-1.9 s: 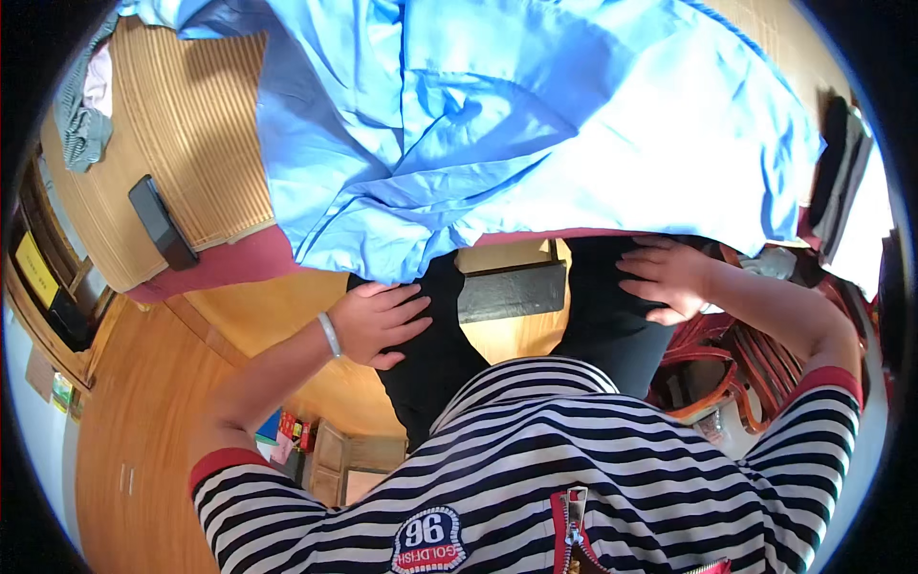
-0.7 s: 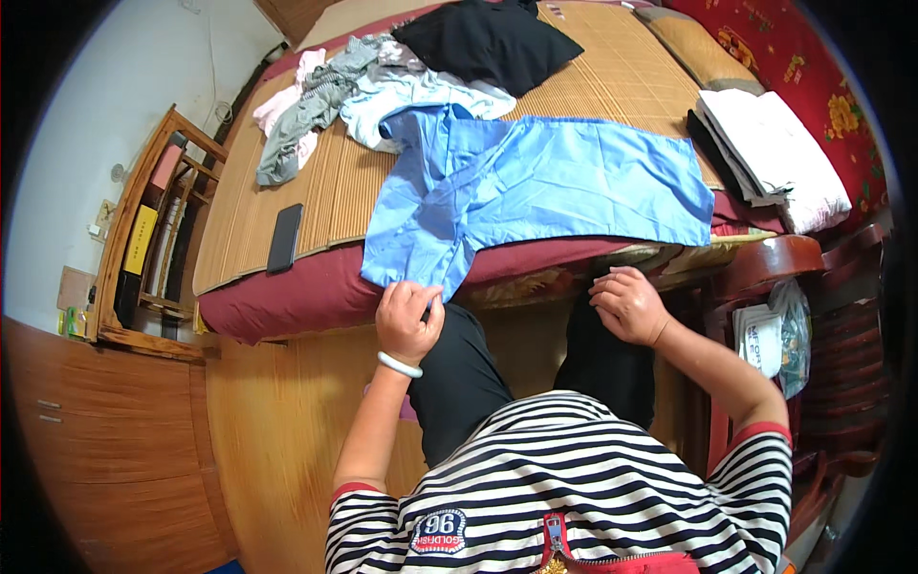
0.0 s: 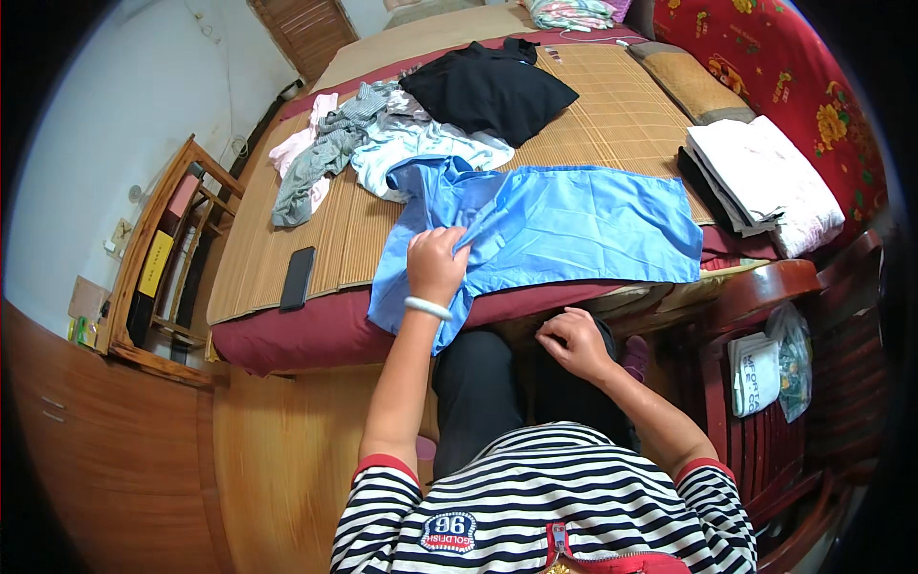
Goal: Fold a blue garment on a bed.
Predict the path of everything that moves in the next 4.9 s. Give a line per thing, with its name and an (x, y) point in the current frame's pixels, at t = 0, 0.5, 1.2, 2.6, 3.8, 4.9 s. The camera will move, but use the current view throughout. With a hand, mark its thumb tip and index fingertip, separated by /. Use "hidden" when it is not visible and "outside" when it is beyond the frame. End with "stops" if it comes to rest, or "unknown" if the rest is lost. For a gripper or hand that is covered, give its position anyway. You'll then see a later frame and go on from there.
blue trousers: (516, 227) (489, 245) (481, 247) (504, 240) (508, 248) (475, 247)
left hand: (469, 246)/(463, 234) (437, 389)/(453, 371) (362, 436)/(383, 418) (369, 433)/(358, 414) (397, 179)/(389, 179) (370, 238)/(361, 237)
right hand: (544, 340)/(547, 336) (541, 322)/(504, 332) (426, 456)/(425, 457) (549, 261)/(547, 260) (668, 185)/(675, 180) (662, 168)/(667, 172)

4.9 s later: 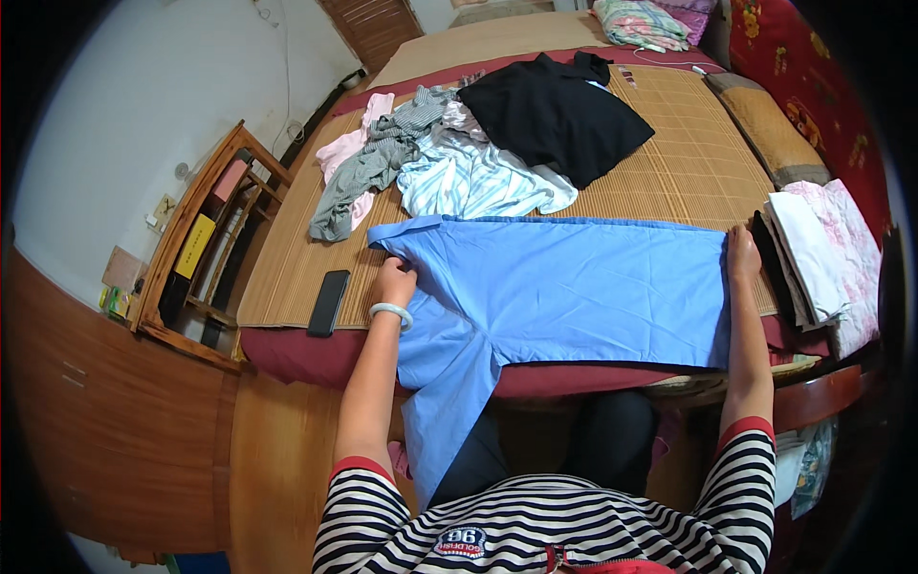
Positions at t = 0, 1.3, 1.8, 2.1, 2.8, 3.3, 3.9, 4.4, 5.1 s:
blue trousers: (519, 298) (520, 296) (526, 288) (530, 288) (536, 282) stops
right hand: (731, 229)/(735, 233) (731, 229)/(736, 234) (731, 228)/(733, 237) (726, 218)/(733, 225) (597, 268)/(611, 238) (699, 243)/(725, 230) (590, 299)/(604, 267) (700, 271)/(719, 252) (702, 270)/(720, 252)

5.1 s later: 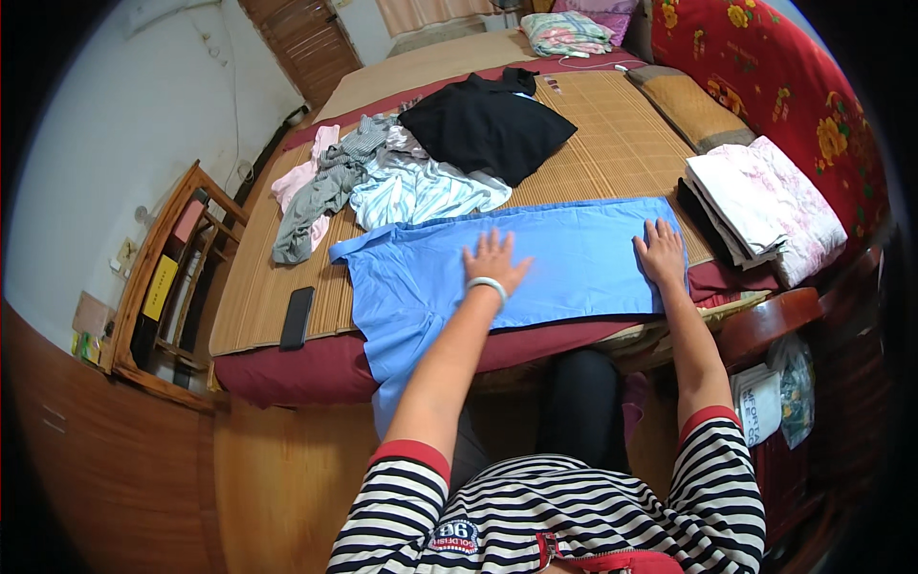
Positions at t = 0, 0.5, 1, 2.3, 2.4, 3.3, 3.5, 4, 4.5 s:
left hand: (529, 261)/(507, 232) (433, 256)/(405, 243) (488, 281)/(470, 251) (441, 260)/(419, 239) (437, 260)/(414, 242) (431, 263)/(409, 250) (433, 264)/(411, 250) unknown
right hand: (637, 239)/(651, 220) (635, 239)/(649, 219) (641, 239)/(653, 220) (638, 239)/(651, 220) (639, 239)/(652, 220) (464, 303)/(466, 278) (472, 302)/(472, 269) (636, 225)/(651, 207) (492, 292)/(499, 263)

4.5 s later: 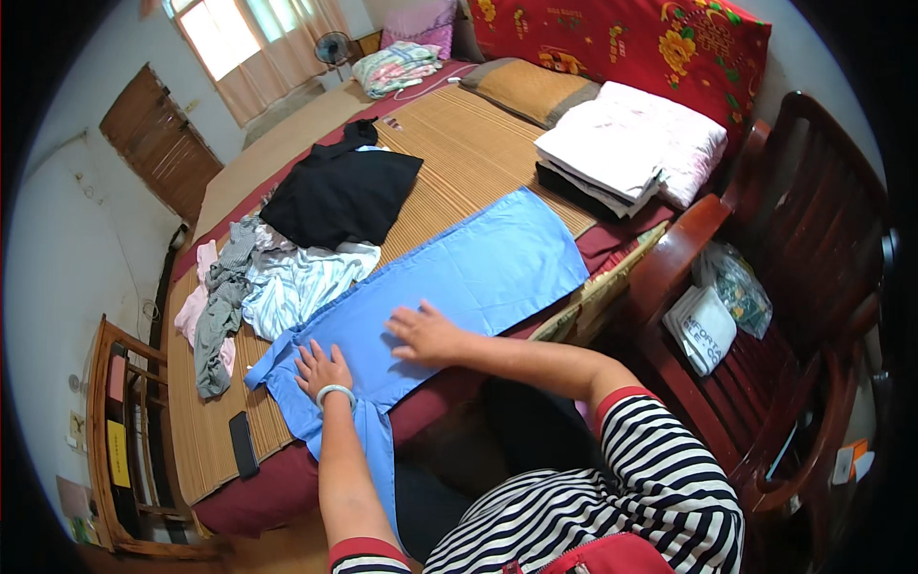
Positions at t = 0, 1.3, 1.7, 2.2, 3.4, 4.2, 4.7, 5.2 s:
right hand: (400, 352)/(396, 321) (399, 336)/(393, 304) (503, 224)/(511, 200) (378, 379)/(365, 346) (376, 375)/(366, 343) (520, 233)/(528, 208) stops

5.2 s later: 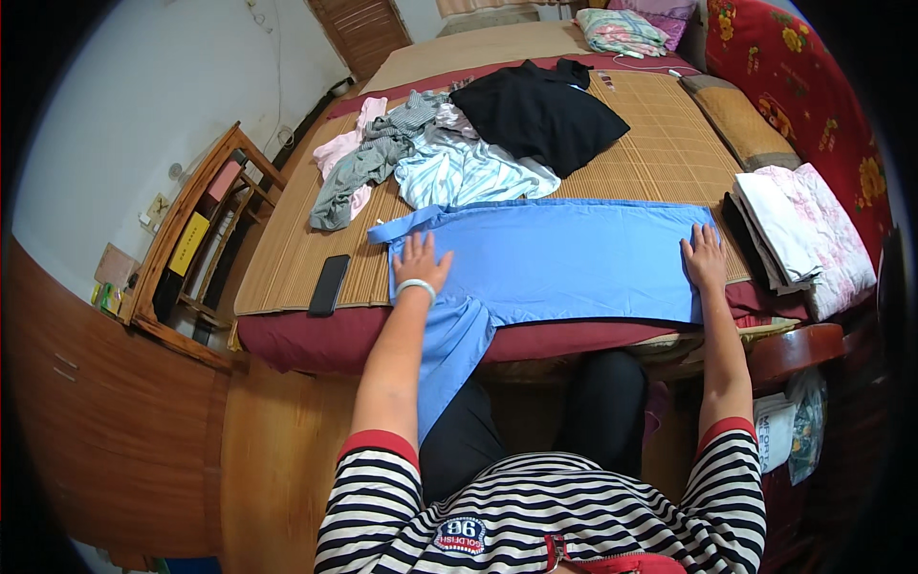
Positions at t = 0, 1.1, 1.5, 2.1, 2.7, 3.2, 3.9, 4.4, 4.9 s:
right hand: (685, 242)/(700, 224) (518, 290)/(524, 255) (678, 251)/(693, 232) (685, 250)/(698, 230) (688, 249)/(701, 230) unknown

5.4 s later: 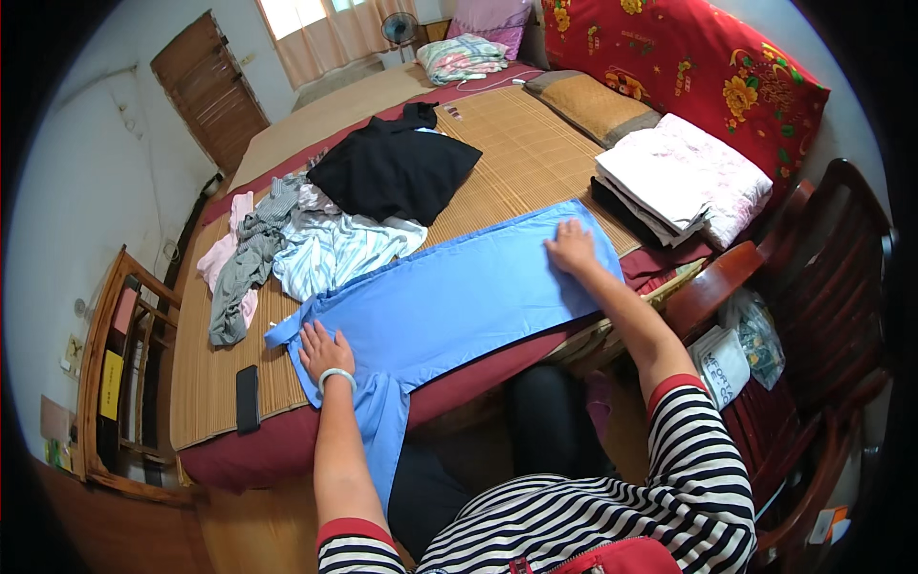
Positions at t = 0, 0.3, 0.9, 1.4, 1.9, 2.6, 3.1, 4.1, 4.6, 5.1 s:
right hand: (545, 241)/(563, 222) (406, 363)/(400, 327) (543, 237)/(555, 214) (466, 282)/(474, 254) (473, 314)/(474, 282) (455, 324)/(457, 295) (487, 281)/(492, 255) (555, 245)/(565, 223) (554, 243)/(563, 221) unknown

